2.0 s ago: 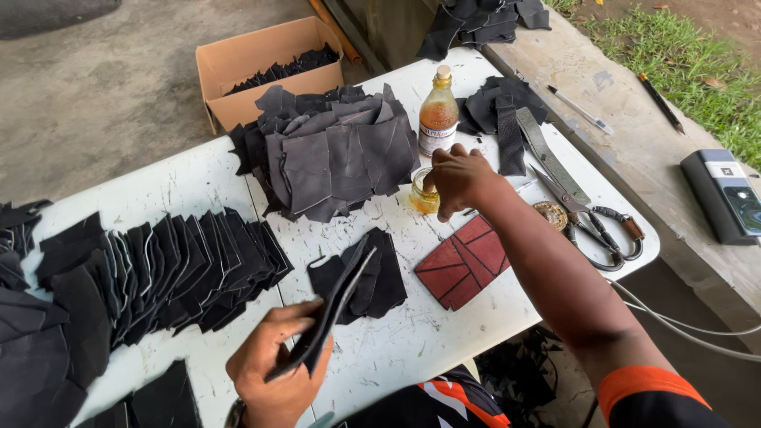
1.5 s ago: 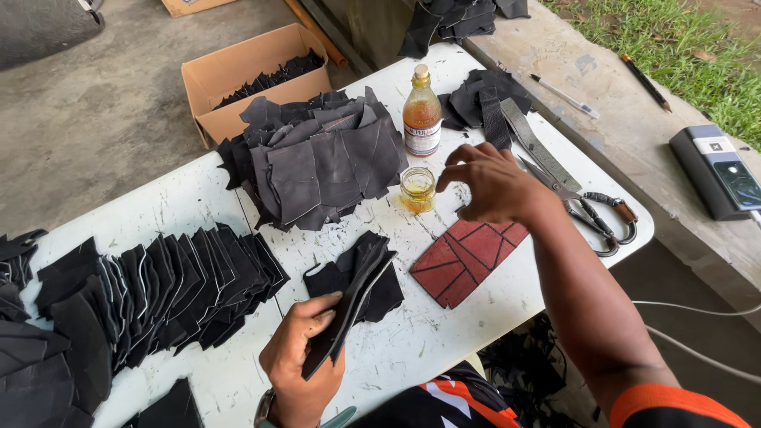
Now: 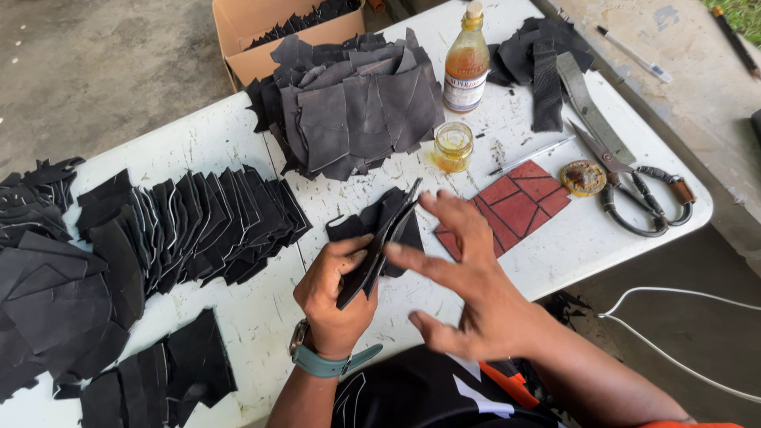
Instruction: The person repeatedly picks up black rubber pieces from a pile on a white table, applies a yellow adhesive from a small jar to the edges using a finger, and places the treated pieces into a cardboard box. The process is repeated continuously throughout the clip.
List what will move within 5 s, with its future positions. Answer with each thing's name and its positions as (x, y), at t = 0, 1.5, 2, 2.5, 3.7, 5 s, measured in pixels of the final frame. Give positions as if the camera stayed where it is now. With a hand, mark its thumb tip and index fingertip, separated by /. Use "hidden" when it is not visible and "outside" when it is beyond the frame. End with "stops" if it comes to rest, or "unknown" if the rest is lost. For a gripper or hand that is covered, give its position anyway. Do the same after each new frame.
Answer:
left hand: (374, 254)/(362, 254) (359, 262)/(352, 274) (356, 258)/(348, 269) (363, 263)/(341, 276) (366, 267)/(346, 289) (368, 267)/(345, 285)
right hand: (417, 328)/(387, 263) (427, 259)/(421, 195) (435, 252)/(428, 205) (469, 166)/(458, 149) (462, 281)/(433, 210) (417, 324)/(378, 308)

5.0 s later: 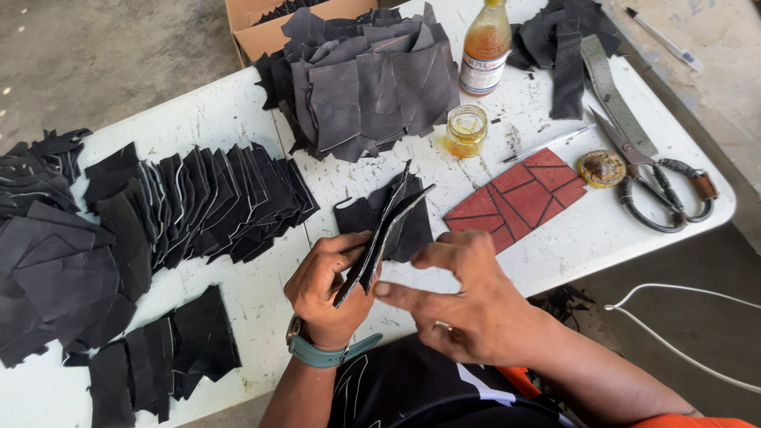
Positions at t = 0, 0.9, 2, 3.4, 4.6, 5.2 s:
bunch of black rubber pieces: (383, 235) (372, 228) (374, 244) (375, 230) (365, 250) (297, 279)
left hand: (378, 244)/(354, 262) (375, 242)/(351, 259) (371, 247)/(353, 264) (367, 248)/(346, 260) (352, 260)/(337, 266) (299, 267)/(283, 254)
right hand: (426, 303)/(387, 285) (397, 312)/(368, 297) (437, 252)/(416, 203) (391, 340)/(362, 287) (433, 234)/(421, 165) (405, 274)/(403, 198)

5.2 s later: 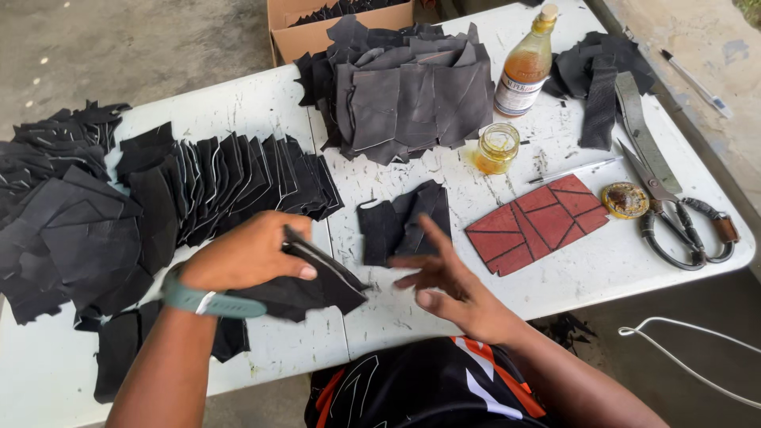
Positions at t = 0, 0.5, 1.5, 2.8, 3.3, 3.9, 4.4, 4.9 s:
bunch of black rubber pieces: (312, 281) (358, 248) (342, 230) stops
bunch of black rubber pieces: hidden hidden hidden (363, 248) (401, 234) (403, 246) (388, 229) (415, 222)
left hand: (315, 269)/(301, 255) (369, 233)/(374, 204) (140, 205)/(131, 207) (339, 243)/(321, 209) (377, 237)/(362, 218) (378, 240)/(369, 220) (370, 237)/(357, 232) (395, 245)/(378, 251)
right hand: (423, 288)/(426, 213) (428, 265)/(442, 186) (396, 242)/(393, 179) (380, 233)/(404, 144) (419, 226)/(442, 156) (425, 222)/(444, 163) (503, 187)/(494, 146) (535, 194)/(521, 149)

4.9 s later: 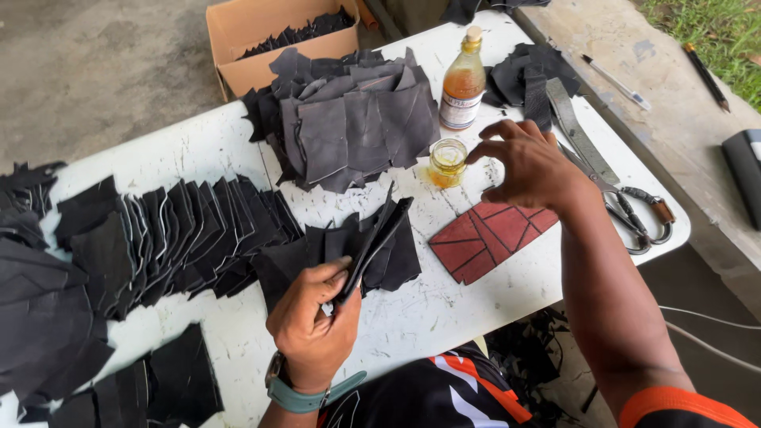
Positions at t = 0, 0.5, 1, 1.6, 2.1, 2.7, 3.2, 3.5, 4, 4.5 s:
bunch of black rubber pieces: (371, 247) (404, 263) (402, 263) (388, 263) (379, 256) (377, 257) (388, 260) stops
left hand: (354, 273)/(337, 282) (380, 280)/(369, 290) (380, 279)/(367, 290) (369, 284)/(364, 285) (361, 276)/(347, 295) (362, 276)/(346, 291) (369, 278)/(354, 292) (367, 280)/(351, 294) stops
right hand: (487, 201)/(467, 160) (470, 287)/(448, 215) (444, 317)/(418, 262) (417, 336)/(390, 294) (477, 191)/(465, 161) (489, 190)/(460, 161) (457, 288)/(435, 224) (444, 303)/(416, 246) (447, 267)/(443, 201) (418, 313)/(394, 256)

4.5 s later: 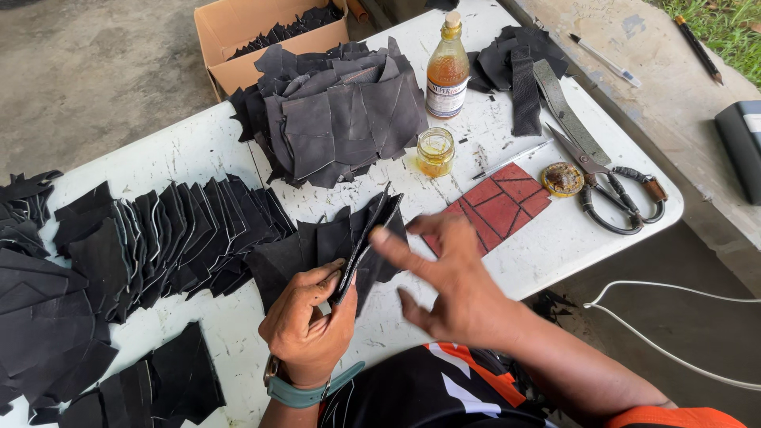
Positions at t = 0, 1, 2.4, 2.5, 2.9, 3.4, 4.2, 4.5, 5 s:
bunch of black rubber pieces: (366, 247) (369, 253) (373, 235) (373, 236) (371, 237) (369, 242) (369, 263) (363, 252) (360, 256)
left hand: (350, 268)/(331, 284) (351, 270)/(335, 286) (353, 257)/(344, 262) (352, 259)/(344, 262) (353, 260)/(342, 264) (344, 268)/(341, 270) (342, 281)/(337, 297) (348, 276)/(333, 291) (337, 272)/(323, 290)
right hand: (403, 298)/(373, 242) (417, 279)/(375, 239) (418, 331)/(370, 271) (418, 321)/(373, 262) (405, 339)/(358, 289) (396, 330)/(357, 287) (423, 262)/(391, 212) (412, 298)/(386, 236) (404, 275)/(381, 220)

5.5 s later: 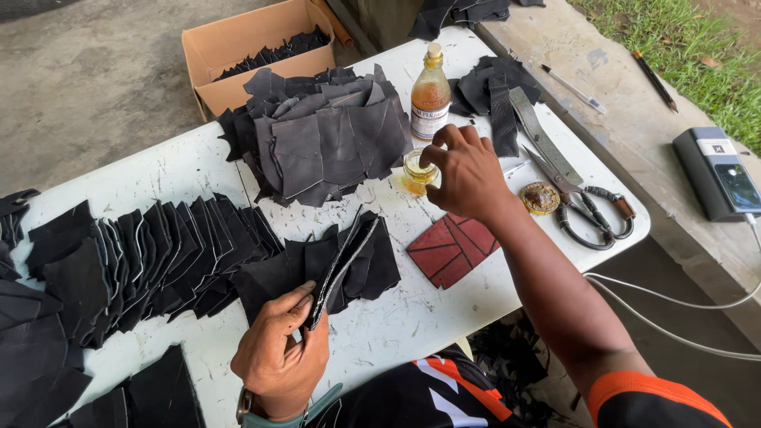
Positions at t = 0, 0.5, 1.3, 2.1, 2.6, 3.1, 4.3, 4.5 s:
bunch of black rubber pieces: (340, 269) (344, 264) (349, 277) (355, 275) (354, 279) (353, 274) (248, 340) (258, 320)
left hand: (317, 290)/(303, 307) (320, 288)/(308, 304) (328, 296)/(314, 312) (327, 303)/(319, 316) (327, 305)/(319, 318) (325, 298)/(319, 312) (271, 314)/(268, 296) (282, 290)/(283, 267)
right hand: (434, 192)/(426, 166) (448, 186)/(419, 163) (396, 336)/(359, 307) (418, 261)/(387, 219) (413, 264)/(375, 229) (401, 301)/(355, 283) (341, 334)/(340, 298) (351, 345)/(354, 280)

